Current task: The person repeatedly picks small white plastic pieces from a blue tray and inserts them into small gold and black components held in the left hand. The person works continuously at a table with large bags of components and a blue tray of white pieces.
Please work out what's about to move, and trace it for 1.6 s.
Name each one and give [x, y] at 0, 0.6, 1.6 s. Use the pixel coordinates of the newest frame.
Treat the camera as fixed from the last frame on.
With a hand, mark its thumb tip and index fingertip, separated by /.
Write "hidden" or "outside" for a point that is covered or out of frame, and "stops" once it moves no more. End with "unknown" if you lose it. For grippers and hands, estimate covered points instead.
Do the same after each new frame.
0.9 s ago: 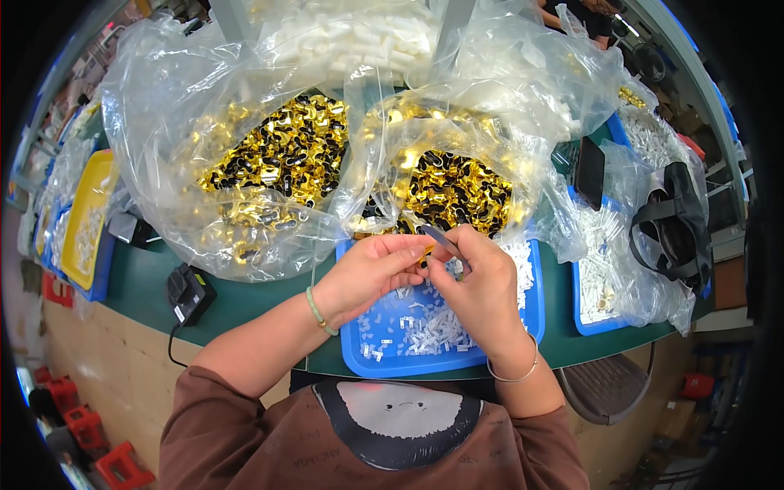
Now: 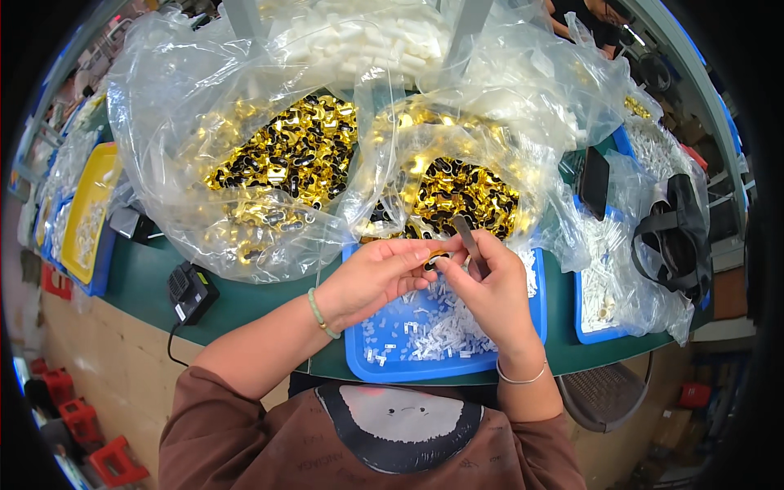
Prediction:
flat gray metal tool: [470, 244] [450, 265] [470, 250]
left hand: [425, 249]/[448, 245] [431, 268]/[447, 263] [422, 252]/[443, 247]
right hand: [450, 263]/[453, 249] [445, 277]/[438, 256] [461, 261]/[454, 246]

